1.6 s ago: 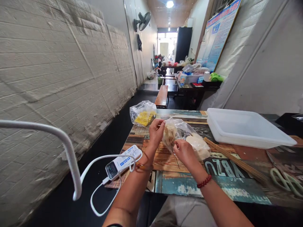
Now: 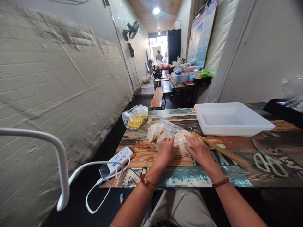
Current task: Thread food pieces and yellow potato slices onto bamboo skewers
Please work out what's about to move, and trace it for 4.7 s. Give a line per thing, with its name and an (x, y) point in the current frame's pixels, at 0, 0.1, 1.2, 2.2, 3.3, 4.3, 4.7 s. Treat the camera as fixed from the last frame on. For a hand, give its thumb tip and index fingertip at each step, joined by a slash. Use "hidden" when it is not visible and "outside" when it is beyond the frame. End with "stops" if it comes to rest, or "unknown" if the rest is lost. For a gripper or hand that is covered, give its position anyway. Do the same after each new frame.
bundle of bamboo skewers: (223, 152) (223, 152) (218, 151) (192, 148) (184, 137) (220, 134) (222, 133)
left hand: (177, 147)/(176, 138) (177, 147)/(176, 142) (180, 145)/(181, 146) (180, 134)/(182, 132) (185, 140)/(190, 141) (189, 150)/(190, 153) (190, 153)/(191, 156)
right hand: (188, 145)/(185, 136) (191, 144)/(187, 141) (215, 152)/(212, 145) (185, 141)/(184, 141) unknown

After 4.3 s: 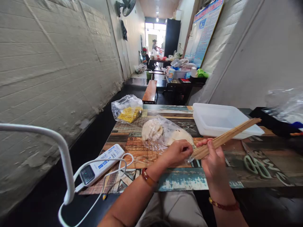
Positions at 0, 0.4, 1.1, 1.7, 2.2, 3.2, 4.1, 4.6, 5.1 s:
bundle of bamboo skewers: (226, 137) (229, 137) (218, 144) (212, 148) (213, 153) stops
single bamboo skewer: hidden hidden (213, 153) (184, 126) (210, 144) (206, 175) (197, 162) hidden hidden
pale half-round food slice: hidden hidden hidden hidden hidden (187, 144) (192, 138) (186, 144) (179, 135)
left hand: (191, 152)/(192, 156) (192, 155)/(192, 158) (188, 160)/(184, 162) (182, 136)/(182, 141) (184, 145)/(183, 150) (182, 149)/(182, 147) (191, 147)/(193, 140) (189, 145)/(189, 144) (181, 137)/(180, 131)

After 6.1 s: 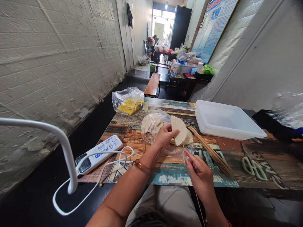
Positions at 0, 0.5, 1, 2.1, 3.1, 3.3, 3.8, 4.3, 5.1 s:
single bamboo skewer: (192, 180) (192, 178) (192, 177) (192, 173) (193, 168) (192, 168) (193, 166) (192, 165) (192, 163)
pale half-round food slice: (179, 130) (179, 130) (180, 130) (182, 132) (182, 135) (182, 135) (184, 133) stops
left hand: (182, 132)/(181, 127) (182, 132)/(182, 128) (183, 132)/(182, 129) (183, 133)/(182, 131) (182, 134)/(183, 133) stops
right hand: (187, 160)/(184, 152) (187, 160)/(183, 153) (186, 159)/(182, 152) (185, 154)/(181, 147) (188, 154)/(184, 151) (187, 153)/(185, 153) (187, 152)/(185, 150) (186, 150)/(184, 152) (187, 148)/(187, 150)

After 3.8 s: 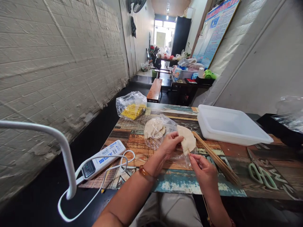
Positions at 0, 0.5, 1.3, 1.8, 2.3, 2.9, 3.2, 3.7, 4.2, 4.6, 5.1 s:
single bamboo skewer: (196, 173) (196, 172) (196, 169) (194, 167) (194, 164) (191, 162) (190, 160) stops
left hand: (186, 138)/(186, 138) (186, 141)/(188, 137) (186, 140)/(187, 137) (183, 140)/(181, 136) (186, 140)/(183, 137) (183, 135)/(182, 138) (181, 135)/(180, 138) (180, 135)/(181, 137) (178, 137)/(180, 137) (178, 137)/(180, 137) (180, 134)/(181, 136)
right hand: (190, 157)/(188, 156) (189, 156)/(188, 157) (190, 153)/(190, 156) (191, 160)/(188, 157) (190, 154)/(189, 153) (188, 155)/(186, 152) (189, 158)/(185, 149) (189, 160)/(185, 152) (190, 160)/(186, 154) (189, 158)/(187, 157) (187, 154)/(188, 154)

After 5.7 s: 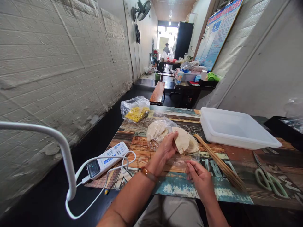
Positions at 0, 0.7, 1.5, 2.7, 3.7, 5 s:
single bamboo skewer: (187, 164) (183, 164) (183, 164) (187, 163) (184, 158) (194, 162)
pale half-round food slice: (181, 140) (178, 140) (179, 141) (184, 141) (180, 140) (189, 140)
left hand: (180, 132)/(183, 133) (179, 133)/(179, 133) (177, 130)/(181, 132) (174, 130)/(181, 132) (186, 138)/(184, 136) (163, 135)/(162, 126)
right hand: (188, 165)/(185, 163) (182, 164)/(181, 169) (183, 164)/(181, 169) (189, 166)/(186, 165) (184, 166)/(181, 156) (196, 167)/(192, 163)

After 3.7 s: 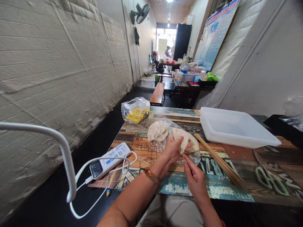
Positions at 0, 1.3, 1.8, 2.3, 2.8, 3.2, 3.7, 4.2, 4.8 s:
bundle of bamboo skewers: (220, 161) (220, 161) (220, 161) (220, 161) (220, 161) (220, 161) (220, 161) (220, 161) (216, 156)
single bamboo skewer: (185, 158) (194, 161) (193, 162) (190, 167) (172, 155) (162, 147) (156, 149) hidden hidden
pale half-round food slice: (181, 139) (189, 139) (187, 140) (183, 146) (165, 139) (161, 135) (160, 134) (159, 132) (158, 130)
left hand: (186, 137)/(184, 135) (164, 135)/(163, 126) (164, 142)/(169, 141) (160, 124)/(160, 126) (159, 122)/(160, 114) (161, 123)/(161, 114) (161, 126)/(160, 116) (165, 129)/(165, 124) (198, 161)/(198, 162)
right hand: (185, 165)/(182, 155) (196, 166)/(193, 162) (195, 169)/(192, 163) (193, 174)/(190, 170) (175, 158)/(171, 158) (165, 147)/(161, 147) (156, 147)/(153, 145) (193, 150)/(188, 147) (216, 156)/(216, 155)

